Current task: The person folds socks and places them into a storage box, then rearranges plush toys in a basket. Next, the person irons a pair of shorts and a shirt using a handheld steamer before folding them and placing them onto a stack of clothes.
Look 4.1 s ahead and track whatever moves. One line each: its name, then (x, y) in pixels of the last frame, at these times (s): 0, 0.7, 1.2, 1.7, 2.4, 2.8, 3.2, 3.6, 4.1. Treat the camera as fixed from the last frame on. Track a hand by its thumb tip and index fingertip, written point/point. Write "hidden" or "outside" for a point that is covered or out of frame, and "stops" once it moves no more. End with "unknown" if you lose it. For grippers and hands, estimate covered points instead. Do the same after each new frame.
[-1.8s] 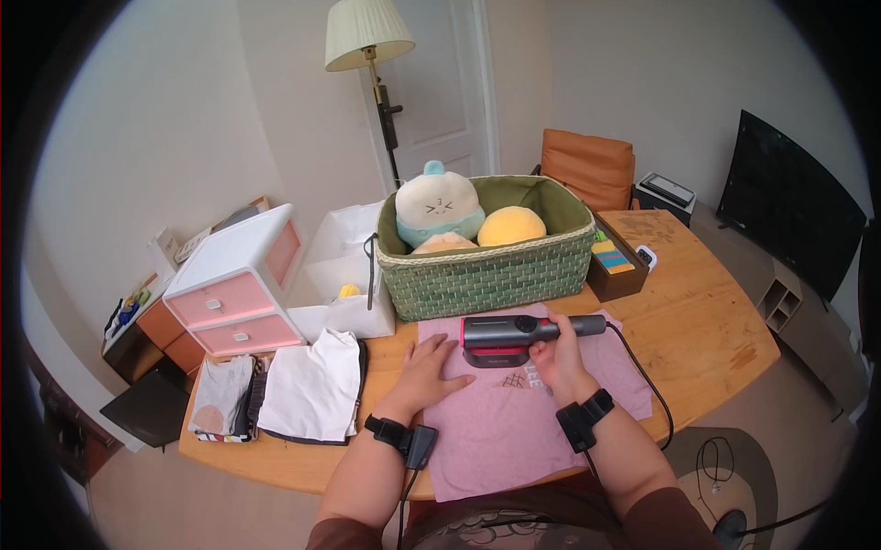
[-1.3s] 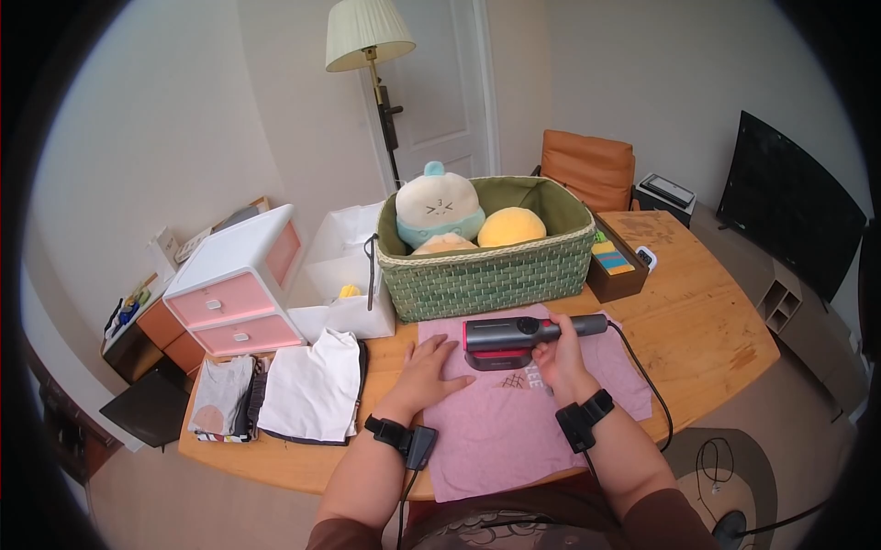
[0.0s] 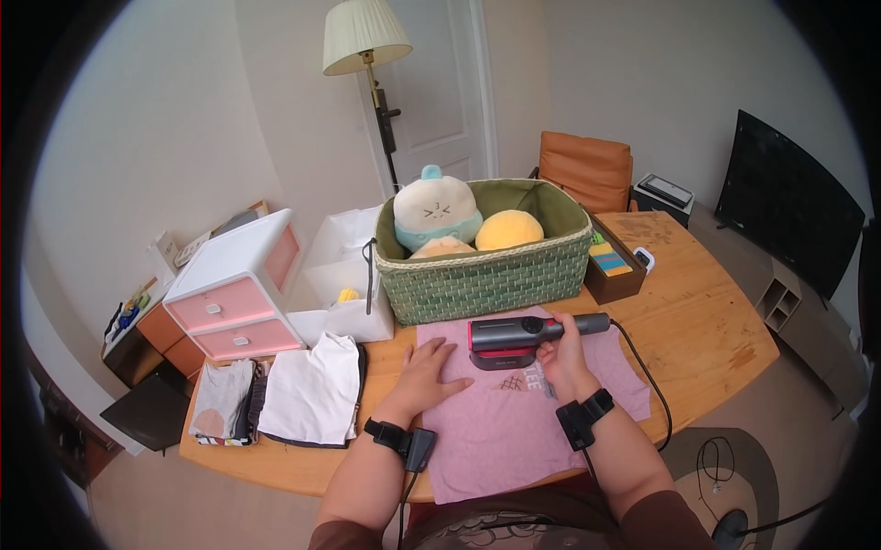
gray and red handheld steamer: (523, 335) hidden hidden (523, 336) (522, 336) (522, 336) (519, 339) (551, 320) (533, 328)

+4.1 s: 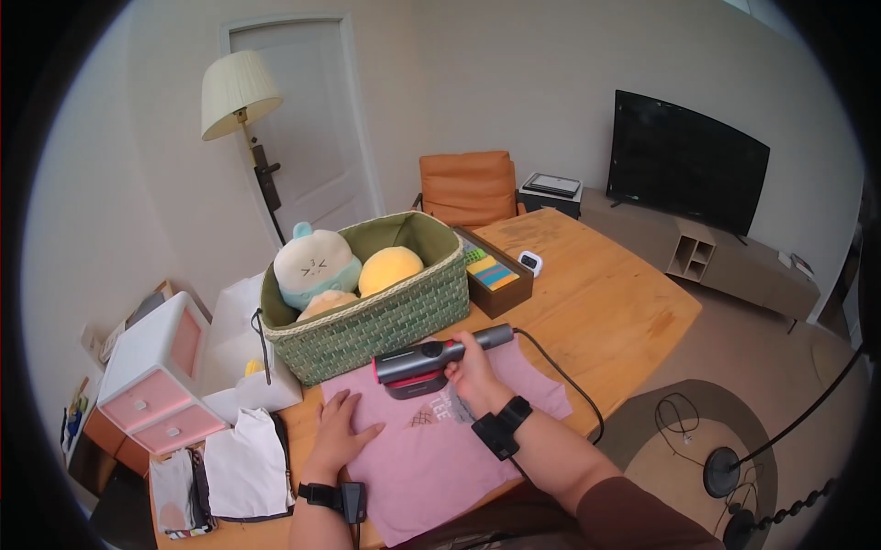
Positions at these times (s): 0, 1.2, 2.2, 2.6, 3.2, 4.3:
gray and red handheld steamer: (428, 360) (409, 381) (428, 361) (433, 357) (426, 364) (422, 369)
right hand: (454, 330)/(453, 340) (430, 349)/(435, 359) (453, 332)/(454, 341) (458, 327)/(460, 337) (451, 334)/(453, 344) (448, 336)/(450, 346)

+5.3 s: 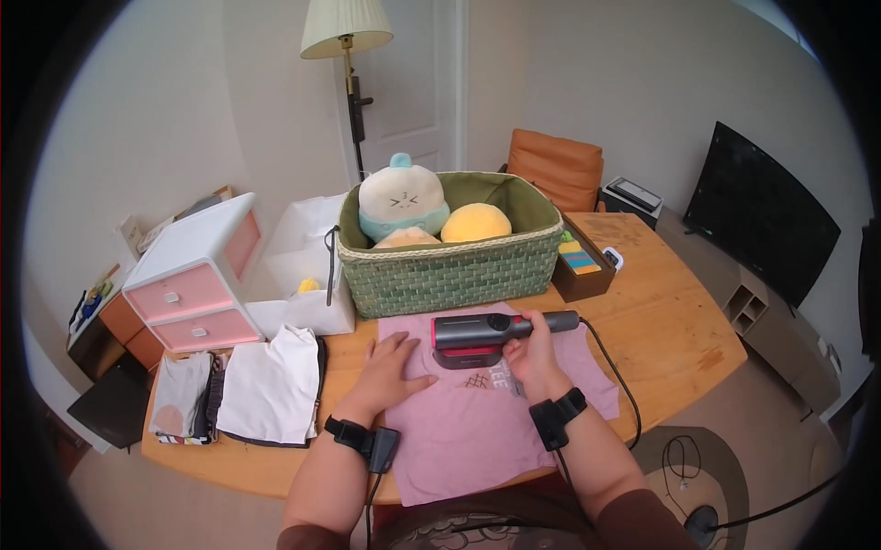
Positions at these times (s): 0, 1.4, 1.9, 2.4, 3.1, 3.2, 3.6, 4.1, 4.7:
gray and red handheld steamer: (487, 333) (497, 317) (467, 345) (491, 327) (495, 324) (495, 323) (470, 342) (485, 330) (483, 331)
left hand: (433, 382)/(416, 341) (427, 365)/(409, 336) (395, 355)/(393, 337) (394, 354)/(386, 333) (385, 346)/(386, 334) (387, 346)/(386, 332) (392, 353)/(385, 337) (387, 348)/(387, 335) (405, 359)/(401, 337)
right hand: (522, 309)/(520, 319) (535, 302)/(532, 312) (504, 317)/(500, 326) (530, 304)/(528, 314) unknown

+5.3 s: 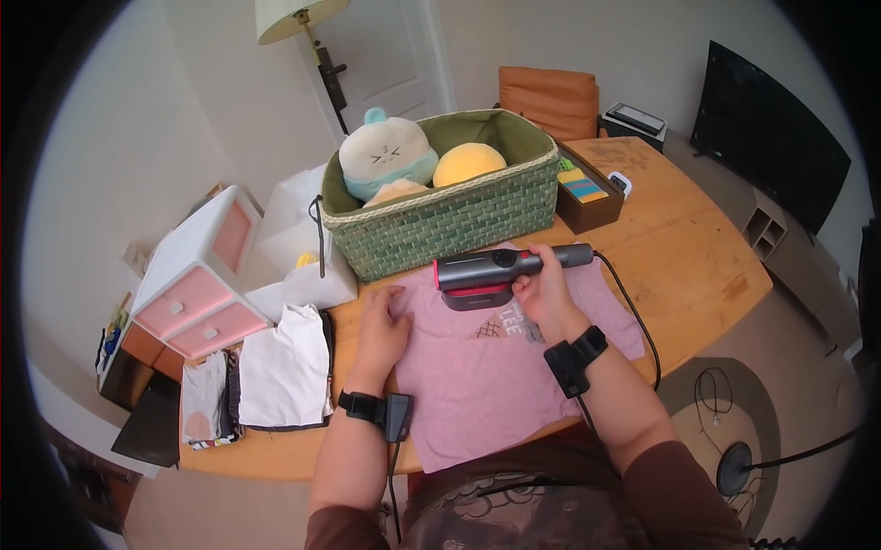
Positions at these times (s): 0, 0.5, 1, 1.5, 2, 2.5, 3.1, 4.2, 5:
gray and red handheld steamer: (494, 271) (494, 270) (476, 269) (480, 273) (480, 280) (474, 289) stops
left hand: (409, 317)/(400, 292) (416, 319)/(408, 300) (410, 322)/(409, 300) (410, 323)/(409, 301) (409, 323)/(410, 301) (409, 322)/(408, 301) (409, 322)/(407, 300) (325, 276)/(341, 273) (348, 276)/(352, 277)
right hand: (530, 242)/(529, 252) (527, 241)/(524, 251) (501, 252)/(497, 253) (508, 252)/(504, 255) (507, 256)/(504, 260) stops

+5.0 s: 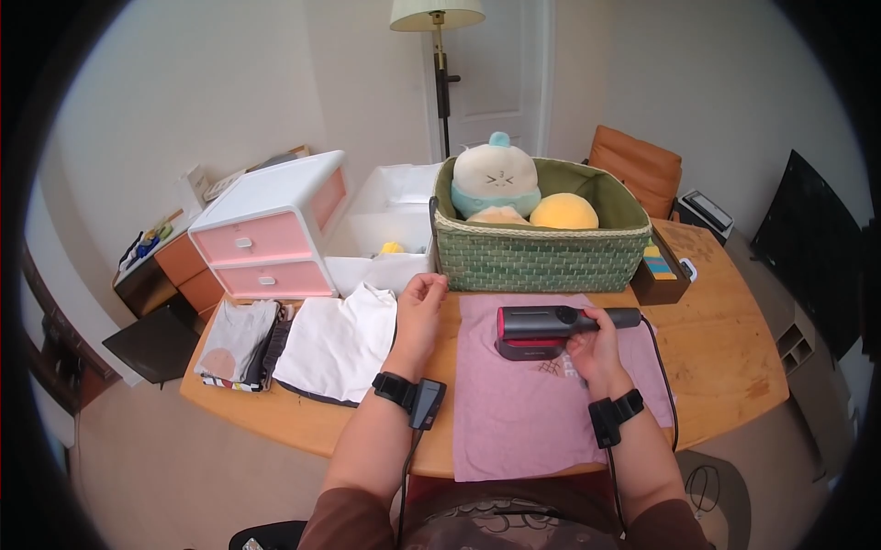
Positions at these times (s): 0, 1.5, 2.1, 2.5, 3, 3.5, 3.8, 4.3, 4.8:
gray and red handheld steamer: (551, 326) (550, 325) (571, 316) (583, 312) (559, 321) (573, 315) (553, 326) (562, 315) (569, 321)
left hand: (443, 277)/(445, 280) (441, 281)/(452, 279) (488, 343)/(485, 318) (497, 357)/(485, 316) (482, 338)/(484, 315) (482, 338)/(486, 315) (482, 338)/(485, 316) (487, 340)/(487, 314) (499, 343)/(488, 315)
right hand: (587, 306)/(582, 312) (586, 305)/(582, 311) (603, 300)/(601, 307) (619, 299)/(617, 307) (594, 307)/(591, 312) (609, 303)/(608, 311) (588, 311)/(584, 316) (594, 303)/(586, 306) (610, 305)/(598, 311)

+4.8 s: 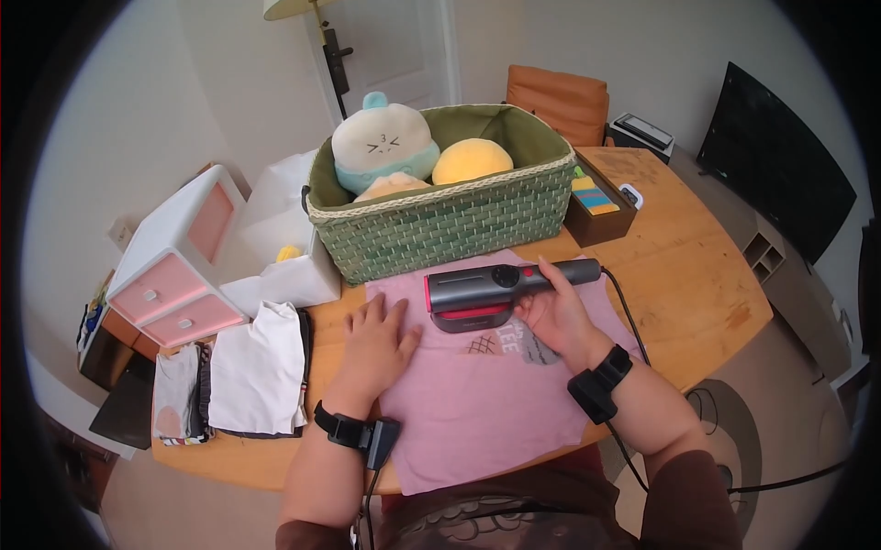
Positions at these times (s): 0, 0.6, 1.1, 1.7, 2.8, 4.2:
gray and red handheld steamer: (493, 289) (498, 288) (495, 294) (498, 299) (502, 305) (508, 315)
left hand: (418, 332)/(400, 301) (454, 370)/(418, 307) (454, 369)/(419, 307) (452, 364)/(435, 310) (490, 419)/(494, 379) (492, 433)/(503, 398)
right hand: (538, 259)/(526, 270) (546, 254)/(533, 268) (542, 262)/(535, 273) (543, 263)/(537, 276) (545, 268)/(538, 278) (555, 271)/(547, 284)

